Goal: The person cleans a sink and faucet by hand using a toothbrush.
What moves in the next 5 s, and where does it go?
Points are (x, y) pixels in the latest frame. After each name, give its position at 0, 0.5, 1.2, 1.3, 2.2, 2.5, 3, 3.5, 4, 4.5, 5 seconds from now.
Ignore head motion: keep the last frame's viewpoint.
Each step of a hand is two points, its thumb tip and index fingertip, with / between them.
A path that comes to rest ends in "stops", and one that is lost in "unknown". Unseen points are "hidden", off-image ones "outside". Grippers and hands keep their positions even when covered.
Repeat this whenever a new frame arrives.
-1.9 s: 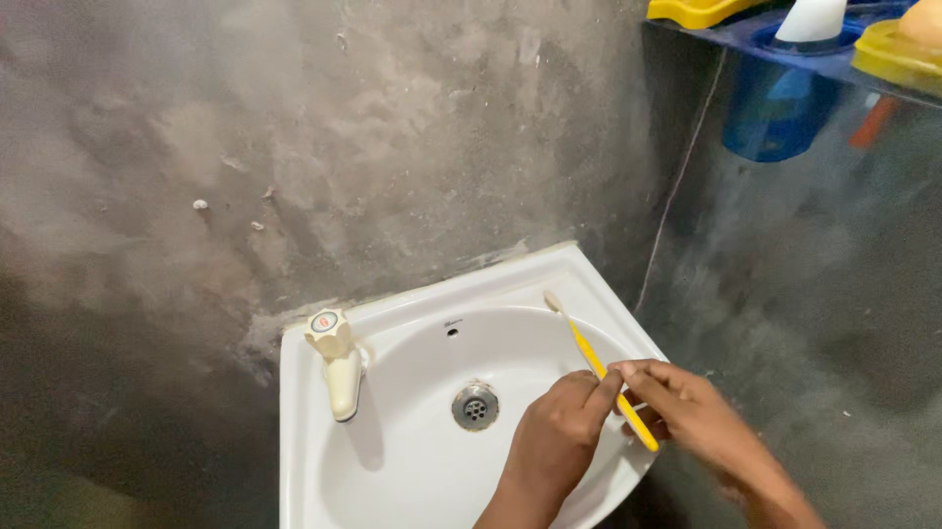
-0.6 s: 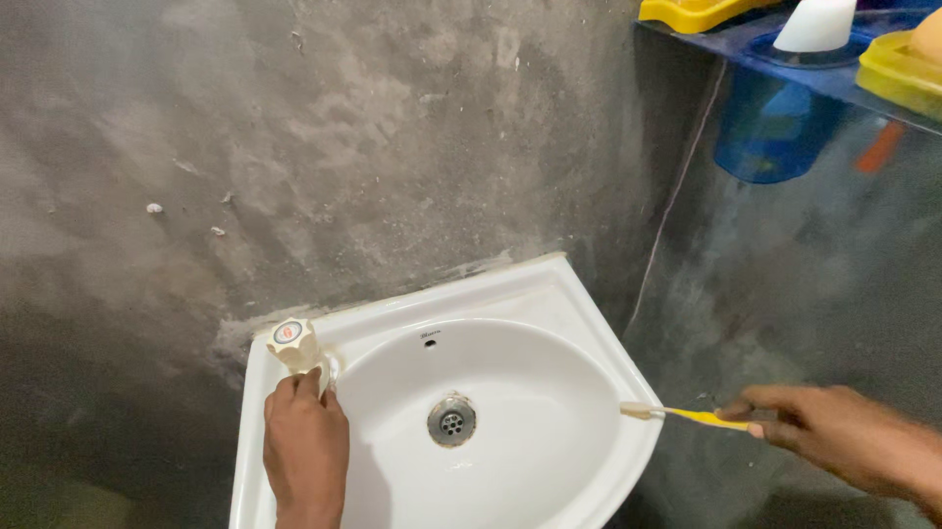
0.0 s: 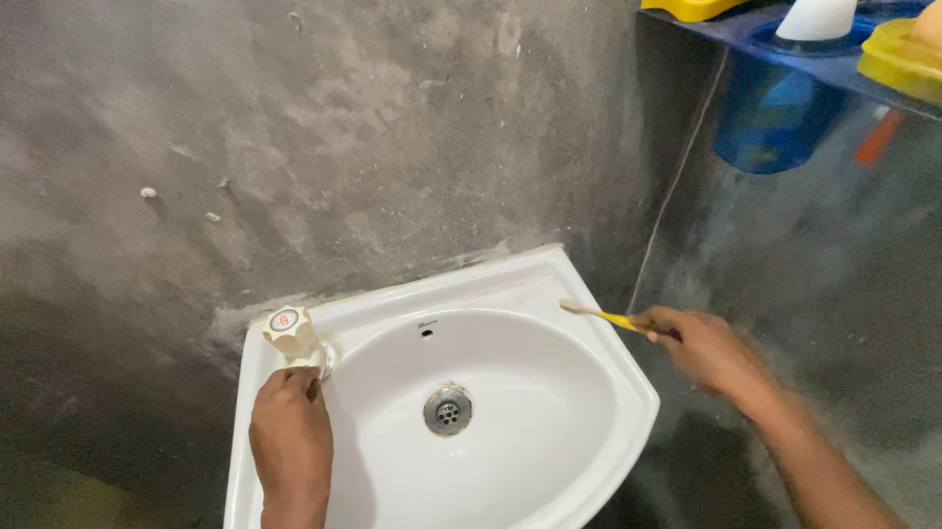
yellow toothbrush: (621, 320) (681, 387) outside outside outside outside outside outside outside outside outside
left hand: (311, 386)/(310, 375) (311, 383)/(312, 371) (317, 383)/(316, 373) (307, 386)/(313, 368) (159, 522)/(173, 493) (162, 527)/(177, 500) outside/(178, 509) outside/(172, 509) outside/(163, 517) outside/(153, 519) outside/(143, 525)
right hand: (648, 336)/(640, 328) (724, 415)/(716, 401) outside outside outside outside outside outside outside/(339, 528) outside outside

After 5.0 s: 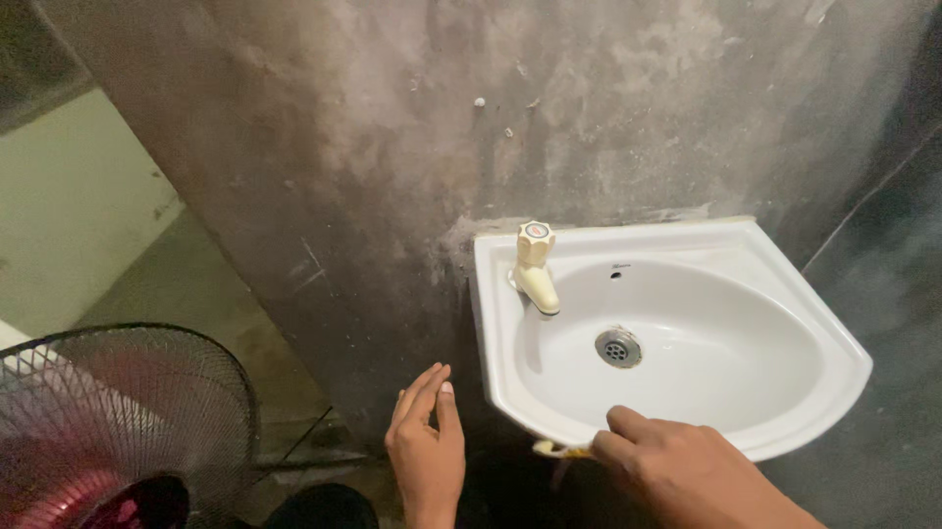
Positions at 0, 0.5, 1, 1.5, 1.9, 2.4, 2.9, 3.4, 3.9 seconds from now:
yellow toothbrush: (580, 451) (534, 432) (548, 453) (563, 454) (557, 446) (522, 427) (591, 462) (646, 447) (672, 472)
left hand: (441, 383)/(442, 370) (437, 381)/(440, 368) (432, 381)/(437, 366) (421, 382)/(428, 368) (438, 425)/(460, 450) (446, 467)/(479, 488) (451, 474)/(488, 474) (451, 421)/(482, 412) (494, 421)/(519, 417)
right hand: (618, 463)/(610, 447) (585, 463)/(571, 442) (595, 478)/(576, 455) (591, 471)/(585, 458) (587, 456)/(579, 438) (552, 446)/(549, 426) (621, 478)/(615, 457) (679, 470)/(668, 449) (692, 480)/(679, 456)

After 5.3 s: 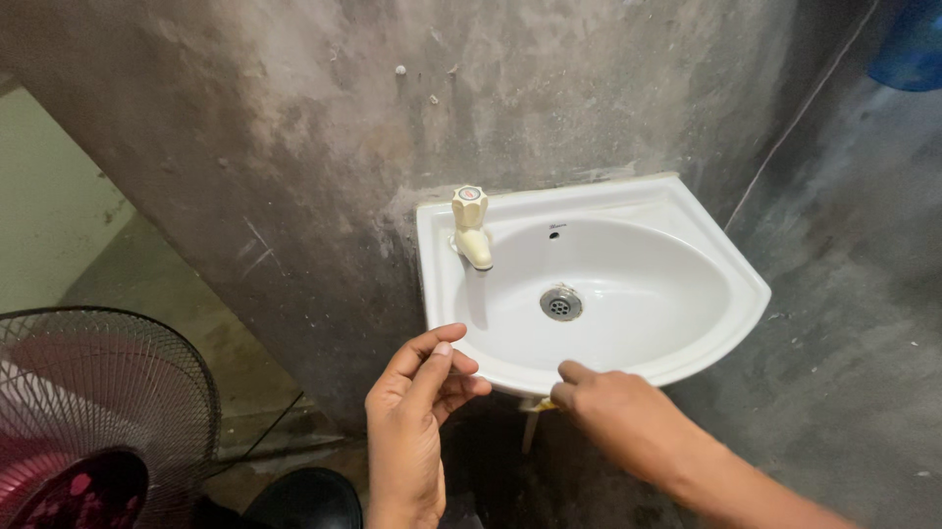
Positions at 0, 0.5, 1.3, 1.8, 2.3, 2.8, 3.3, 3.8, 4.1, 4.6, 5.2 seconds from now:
yellow toothbrush: (546, 403) (562, 404) (627, 394) (645, 385) (657, 380) (690, 377) (718, 381) (767, 353) (828, 353) (719, 405) (713, 416)
left hand: (441, 345)/(464, 332) (432, 343)/(456, 330) (477, 337)/(496, 325) (484, 340)/(503, 330) (483, 336)/(504, 335) (533, 341)/(549, 341) (551, 346)/(563, 344) (549, 348)/(561, 349) (552, 351)/(561, 349) (579, 357)/(589, 355) (571, 364)/(581, 362)
right hand: (578, 407)/(570, 400) (597, 411)/(588, 400) (645, 386)/(641, 380) (656, 379)/(656, 374) (674, 376)/(670, 370) (715, 373)/(712, 366) (736, 367)/(725, 364) (776, 354)/(761, 344) (854, 373)/(860, 380) (703, 414)/(695, 424) (696, 420)/(693, 434)

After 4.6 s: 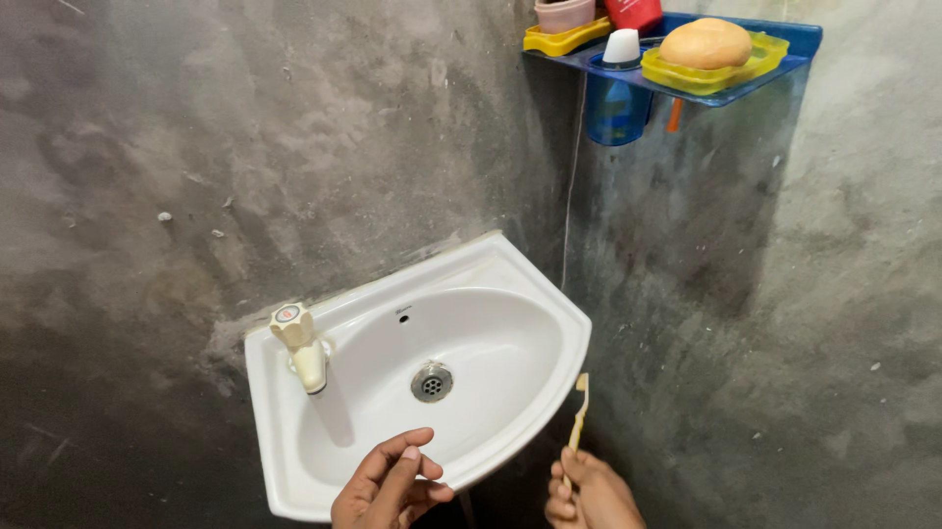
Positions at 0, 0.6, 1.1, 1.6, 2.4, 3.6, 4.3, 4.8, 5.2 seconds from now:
yellow toothbrush: (575, 433) (568, 449) (570, 425) (578, 394) (579, 414) (625, 350) (557, 422) (551, 421) (539, 430)
left hand: (411, 450)/(426, 442) (409, 458)/(423, 450) (418, 460)/(432, 451) (411, 462)/(422, 456) (412, 459)/(422, 451) (421, 478)/(433, 470) (365, 479)/(383, 470) (278, 503)/(302, 486) (208, 521)/(237, 502)
right hand: (566, 448)/(562, 461) (557, 458)/(556, 475) (564, 439)/(561, 448) (569, 410)/(568, 412) (573, 425)/(569, 438) (648, 362)/(657, 369) (595, 419)/(599, 422) (580, 419)/(594, 424) (568, 431)/(579, 440)

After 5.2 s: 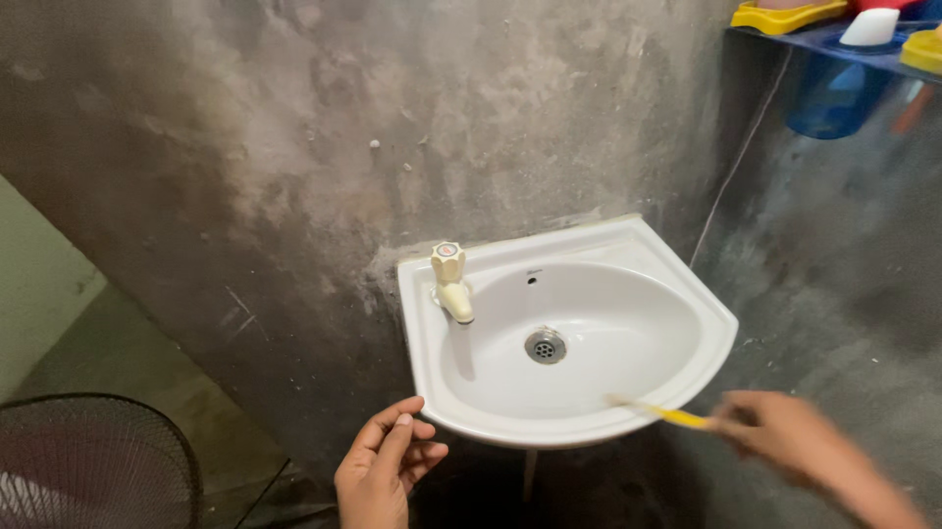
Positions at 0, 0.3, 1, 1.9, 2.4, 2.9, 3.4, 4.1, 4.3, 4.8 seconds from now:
yellow toothbrush: (679, 417) (630, 431) (580, 448) (513, 394) (492, 344) (473, 334) (488, 325) (501, 285) (480, 274) (498, 272)
left hand: (404, 410)/(422, 402) (388, 402)/(406, 396) (381, 390)/(399, 388) (370, 390)/(384, 383) (367, 409)/(379, 401) (364, 422)/(377, 414) (378, 418)/(389, 412) (472, 314)/(460, 305) (474, 316)/(462, 313) (472, 322)/(475, 328)
right hand: (714, 426)/(722, 438) (664, 439)/(677, 449) (617, 454)/(630, 466) (541, 390)/(554, 399) (509, 345)/(515, 345) (484, 344)/(487, 344) (513, 331)/(511, 328) (515, 286)/(512, 287) (496, 271)/(492, 269) (511, 269)/(508, 269)

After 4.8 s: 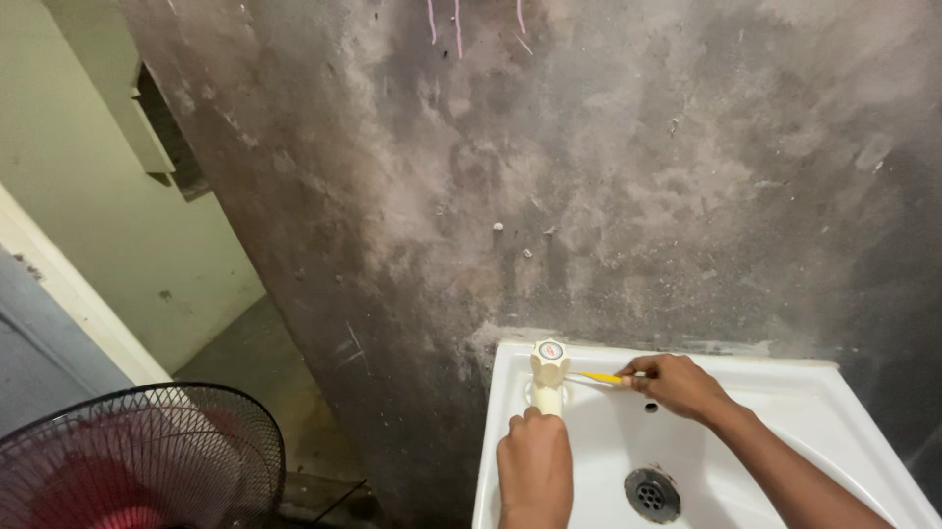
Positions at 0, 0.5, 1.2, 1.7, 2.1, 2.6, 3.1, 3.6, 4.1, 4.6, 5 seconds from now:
yellow toothbrush: (606, 378) (562, 354) (711, 381) (653, 387) (850, 415) (821, 441) (885, 466) (841, 464) (868, 451) (868, 461) (877, 471)
left hand: (551, 437)/(552, 445) (553, 441)/(547, 441) (558, 426)/(565, 433) (556, 440)/(560, 430) (547, 435)/(554, 425) (557, 431)/(558, 422) (562, 412)/(563, 401) (561, 420)/(562, 406) stops
right hand: (622, 382)/(620, 377) (567, 358)/(562, 361) (731, 403)/(733, 391) (673, 406)/(673, 396) (873, 438)/(881, 432) (835, 472)/(841, 466) (897, 495)/(903, 482) (859, 487)/(862, 479) (880, 476)/(885, 468) (894, 491)/(890, 479) (910, 496)/(909, 485)

